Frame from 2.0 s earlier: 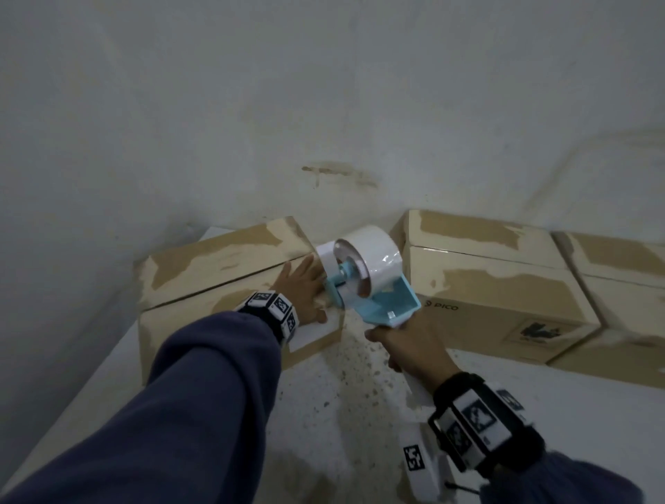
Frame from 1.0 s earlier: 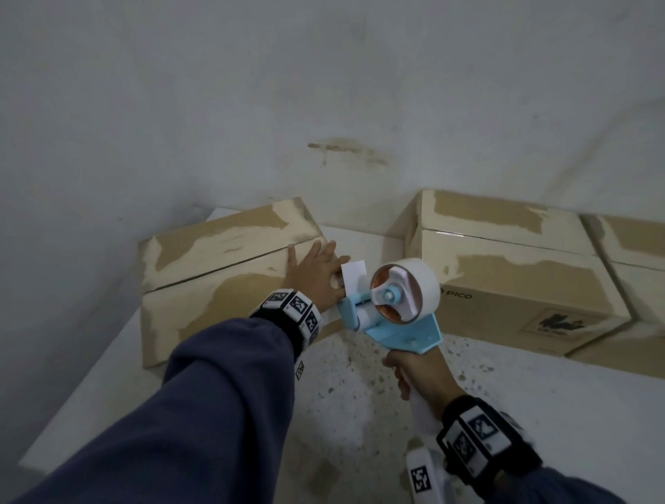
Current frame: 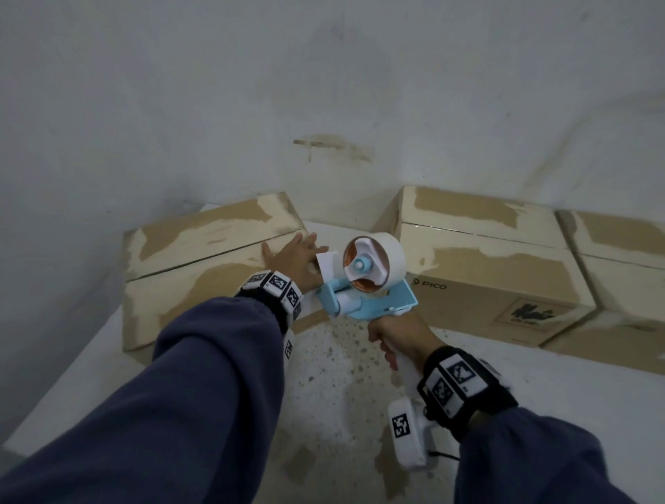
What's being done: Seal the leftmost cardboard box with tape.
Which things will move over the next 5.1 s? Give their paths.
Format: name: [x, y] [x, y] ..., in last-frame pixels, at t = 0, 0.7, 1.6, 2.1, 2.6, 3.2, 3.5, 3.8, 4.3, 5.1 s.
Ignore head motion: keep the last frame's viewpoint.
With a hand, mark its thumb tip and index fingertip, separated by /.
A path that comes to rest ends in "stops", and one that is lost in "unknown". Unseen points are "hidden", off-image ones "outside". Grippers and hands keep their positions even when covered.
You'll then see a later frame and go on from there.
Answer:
blue and white tape dispenser: [368, 289] [390, 370] [376, 375] stops
cardboard box with white label: [213, 270] [223, 271] [248, 267] [242, 267] [245, 269] [258, 274] [265, 275] [272, 267] stops
left hand: [329, 273]/[328, 245] [345, 284]/[327, 242] [308, 280]/[284, 242] [189, 282]/[178, 253] [181, 260]/[178, 231] [189, 248]/[208, 217] [217, 222]/[215, 200] [226, 201]/[224, 187] [225, 201]/[239, 175] [224, 211]/[218, 192]
right hand: [378, 341]/[378, 328] [415, 401]/[407, 372] [355, 286]/[349, 272] [313, 270]/[330, 250] [324, 287]/[340, 268] [349, 270]/[345, 259] [351, 248]/[351, 237] [356, 231]/[360, 221] [348, 218]/[347, 205] [346, 223]/[357, 214]

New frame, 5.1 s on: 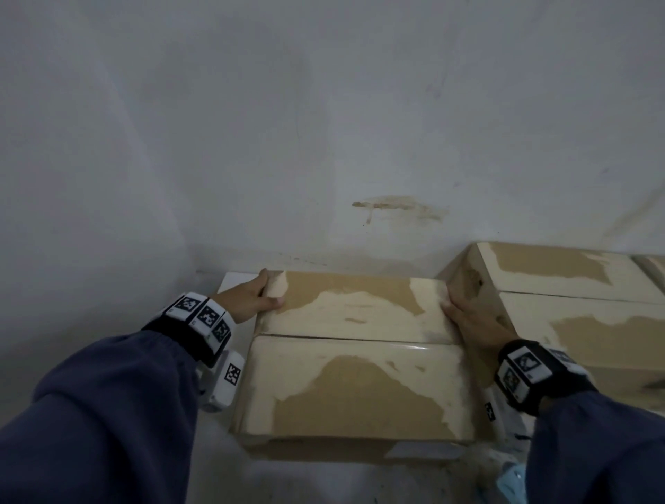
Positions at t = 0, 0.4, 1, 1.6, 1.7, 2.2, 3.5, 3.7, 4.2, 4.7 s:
cardboard box with white label: [356, 364] [355, 368] [358, 384] [356, 332] [357, 333] [356, 346] [359, 351] [360, 350] [359, 346] [360, 343]
left hand: [285, 299]/[264, 270] [281, 303]/[268, 284] [286, 371]/[271, 334] [279, 306]/[275, 293] [279, 307]/[275, 294] [265, 369]/[261, 343] [246, 367]/[247, 370] [264, 359]/[248, 361] [265, 360]/[244, 340] [263, 359]/[248, 338]
right hand: [442, 302]/[441, 285] [447, 313]/[443, 301] [459, 392]/[453, 364] [448, 343]/[438, 328] [448, 341]/[438, 327] [452, 389]/[453, 353] [477, 399]/[467, 396] [478, 393]/[468, 387] [466, 385]/[454, 383] [474, 381]/[480, 364]

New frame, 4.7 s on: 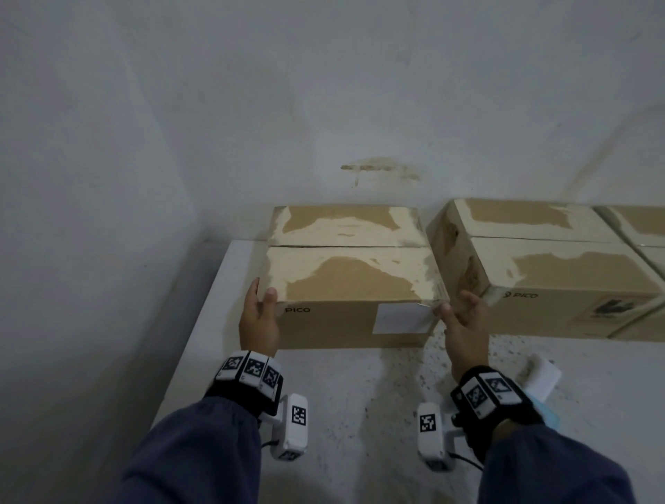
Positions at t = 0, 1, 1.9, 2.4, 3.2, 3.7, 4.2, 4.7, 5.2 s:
cardboard box with white label: [350, 276] [353, 277] [352, 291] [349, 288] [352, 289] [351, 290] [360, 288] [379, 255] [382, 253]
left hand: [269, 289]/[256, 276] [269, 288]/[260, 277] [273, 296]/[269, 263] [326, 268]/[305, 239] [304, 274]/[278, 243] [301, 272]/[272, 242] [348, 341]/[336, 270] [370, 296]/[359, 239] [366, 293]/[358, 238]
right hand: [446, 304]/[453, 293] [451, 319]/[443, 311] [445, 293]/[443, 274] [370, 277]/[379, 245] [397, 281]/[409, 253] [400, 281]/[424, 252] [380, 346]/[394, 298] [403, 297]/[404, 243] [405, 295]/[405, 241]

